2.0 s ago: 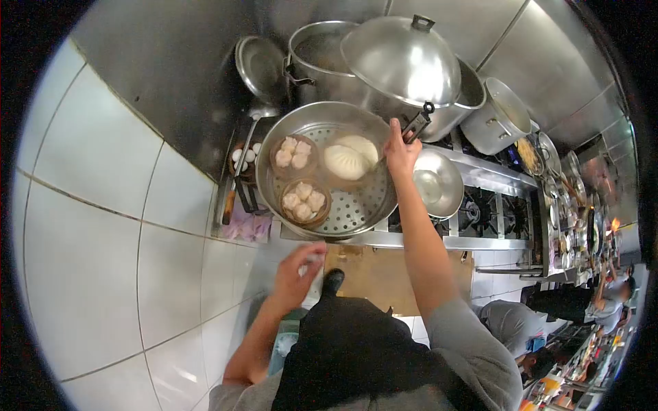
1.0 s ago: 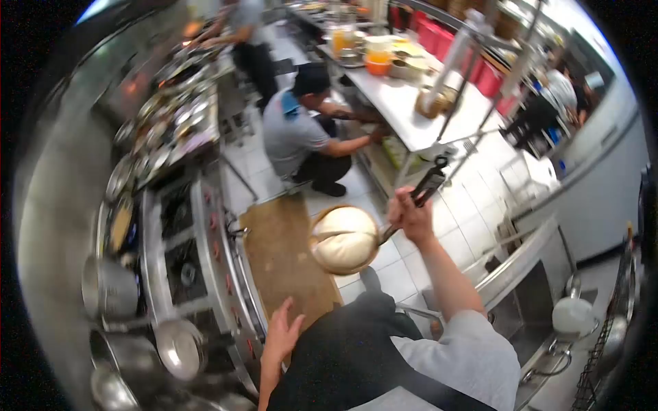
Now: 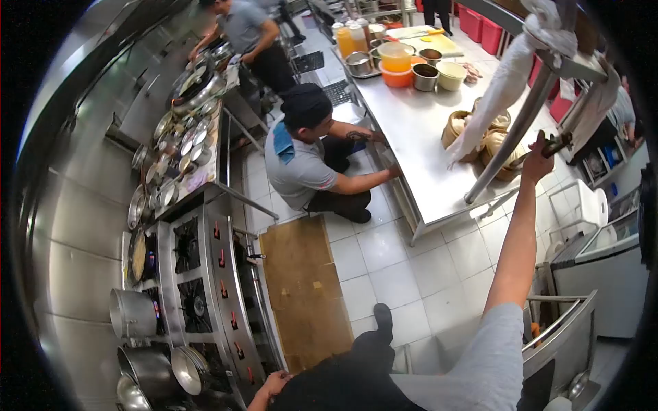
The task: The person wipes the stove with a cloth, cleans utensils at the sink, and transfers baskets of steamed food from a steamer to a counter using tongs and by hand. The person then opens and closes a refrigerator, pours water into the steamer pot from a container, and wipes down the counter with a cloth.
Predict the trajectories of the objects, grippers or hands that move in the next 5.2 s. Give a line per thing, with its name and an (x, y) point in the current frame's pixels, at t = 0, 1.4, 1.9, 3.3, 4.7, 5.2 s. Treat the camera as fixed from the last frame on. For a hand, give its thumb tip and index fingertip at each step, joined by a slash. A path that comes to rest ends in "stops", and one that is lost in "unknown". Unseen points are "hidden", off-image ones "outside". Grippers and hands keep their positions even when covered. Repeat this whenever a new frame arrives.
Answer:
black-handled metal tongs: (545, 150) outside outside (477, 148) outside outside
bamboo basket of four dumplings: hidden outside outside (445, 169) hidden hidden
left hand: (290, 375)/(288, 375) outside outside (277, 381)/(277, 380) outside outside
right hand: (541, 136)/(538, 143) outside outside (466, 134)/(472, 139) outside outside

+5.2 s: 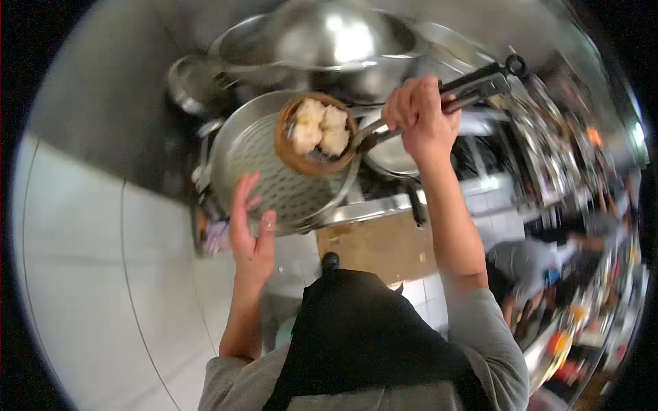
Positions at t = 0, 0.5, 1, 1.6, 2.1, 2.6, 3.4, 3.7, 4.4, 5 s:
black-handled metal tongs: (432, 106) (529, 356) (533, 395) (527, 397) (518, 387) outside outside outside outside (429, 400)
bamboo basket of four dumplings: (318, 133) (514, 332) (531, 380) (530, 379) (521, 385) stops
left hand: (276, 214)/(260, 184) (470, 312)/(481, 294) (438, 291)/(435, 280) (457, 258)/(452, 255) (476, 296)/(475, 292) outside outside outside outside (459, 409)/(461, 409)
right hand: (422, 81)/(416, 113) (541, 349)/(538, 349) (546, 391)/(540, 391) (542, 390)/(535, 392) (523, 391)/(518, 393) outside outside outside outside (444, 401)/(433, 409)

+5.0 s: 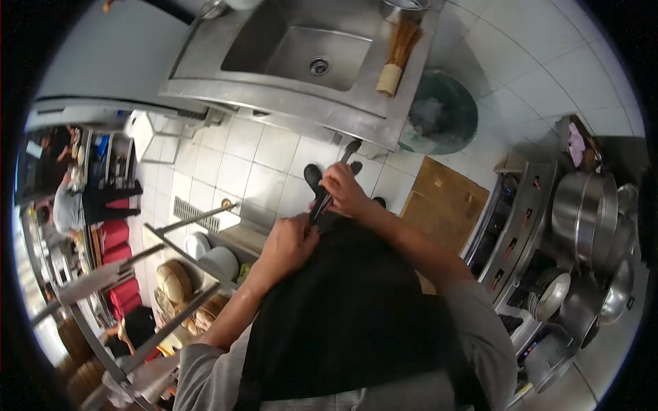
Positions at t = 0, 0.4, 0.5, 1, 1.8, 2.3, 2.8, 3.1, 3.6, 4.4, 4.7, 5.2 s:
black-handled metal tongs: (331, 185) (340, 168) (349, 155) (358, 158) stops
orange stove valve lever: hidden hidden hidden hidden hidden (547, 189) (537, 189) (531, 191) (531, 194) stops
left hand: (318, 229)/(306, 231) (329, 189)/(327, 189) (343, 173)/(342, 176) (311, 215)/(311, 211) (448, 239)/(451, 227) (529, 203)/(541, 192) (527, 196)/(537, 189) (522, 197)/(532, 193) stops
right hand: (320, 207)/(323, 183) (344, 175)/(344, 154) (354, 183)/(354, 158) (380, 232)/(384, 236) (459, 264)/(459, 259) (458, 249)/(455, 246) (470, 224)/(470, 223) (465, 219)/(465, 218) (461, 222)/(462, 221) stops

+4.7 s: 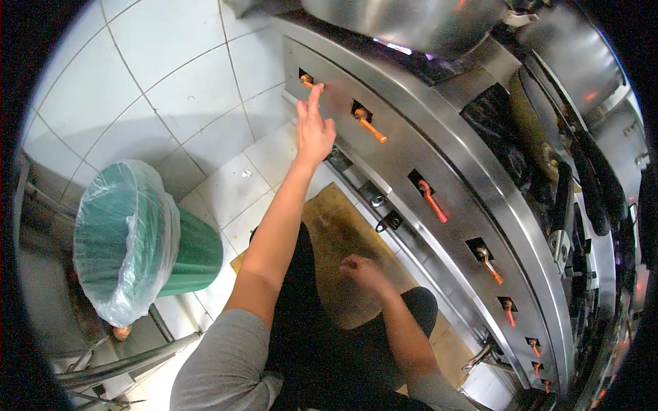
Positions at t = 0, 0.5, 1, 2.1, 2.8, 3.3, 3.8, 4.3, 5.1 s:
orange stove valve lever: (313, 83) (311, 85) (309, 84) (305, 85) hidden hidden hidden outside hidden
left hand: (326, 121)/(321, 87) (325, 122)/(320, 87) (324, 122)/(320, 87) (321, 126)/(313, 91) (284, 282)/(277, 265) outside/(191, 404) outside outside (94, 290)/(107, 302)
right hand: (343, 269)/(344, 263) (341, 268)/(345, 262) (342, 268)/(345, 262) (340, 265)/(343, 260) (348, 288)/(347, 283) (309, 391)/(308, 365) (337, 353)/(326, 329) (169, 286)/(233, 282) (189, 204)/(211, 210)

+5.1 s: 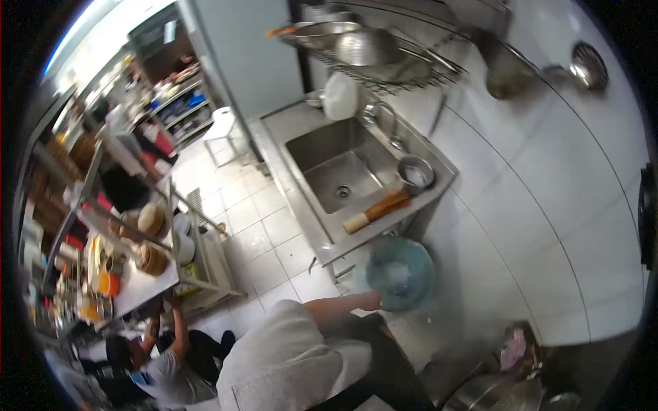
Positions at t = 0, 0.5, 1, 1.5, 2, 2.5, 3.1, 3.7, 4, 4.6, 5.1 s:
left hand: (376, 309)/(370, 307) (279, 343)/(278, 342) (310, 318)/(306, 317) (248, 324)/(247, 330) (146, 278)/(150, 280) (171, 286)/(166, 284) (122, 258)/(123, 257) (124, 237)/(117, 238) (137, 237)/(144, 240) (166, 249)/(170, 250) (304, 338)/(307, 336)
right hand: (397, 356)/(395, 358) (397, 350)/(398, 349) (390, 344)/(391, 345) (362, 334)/(363, 335) (305, 299)/(307, 301) (272, 289)/(277, 289) (303, 280)/(309, 281) (289, 281)/(294, 285) (288, 295)/(293, 296) (335, 335)/(337, 337) (352, 380)/(354, 381)

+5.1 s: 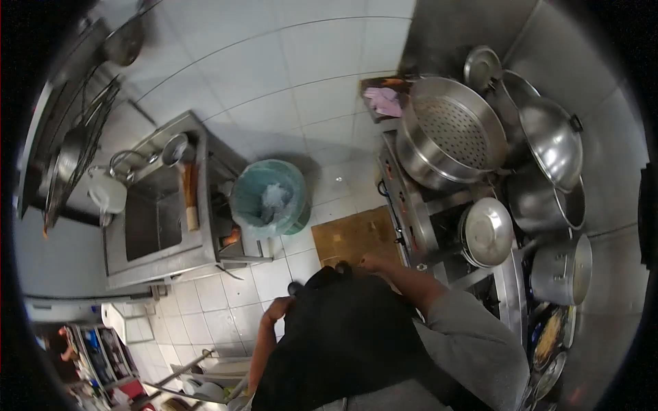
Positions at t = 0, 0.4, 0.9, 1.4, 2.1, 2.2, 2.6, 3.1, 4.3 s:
left hand: (294, 304)/(296, 300) (309, 258)/(304, 263) (318, 196)/(313, 197) (358, 211)/(355, 207) (383, 271)/(377, 267) (384, 287)/(377, 283) (355, 326)/(354, 322) (345, 304)/(348, 301) outside
right hand: (358, 267)/(361, 266) (365, 267)/(366, 263) (377, 285)/(376, 287) (334, 304)/(329, 306) (358, 317)/(355, 319) (375, 327)/(373, 329) (300, 324)/(295, 322) (234, 289)/(232, 286) outside

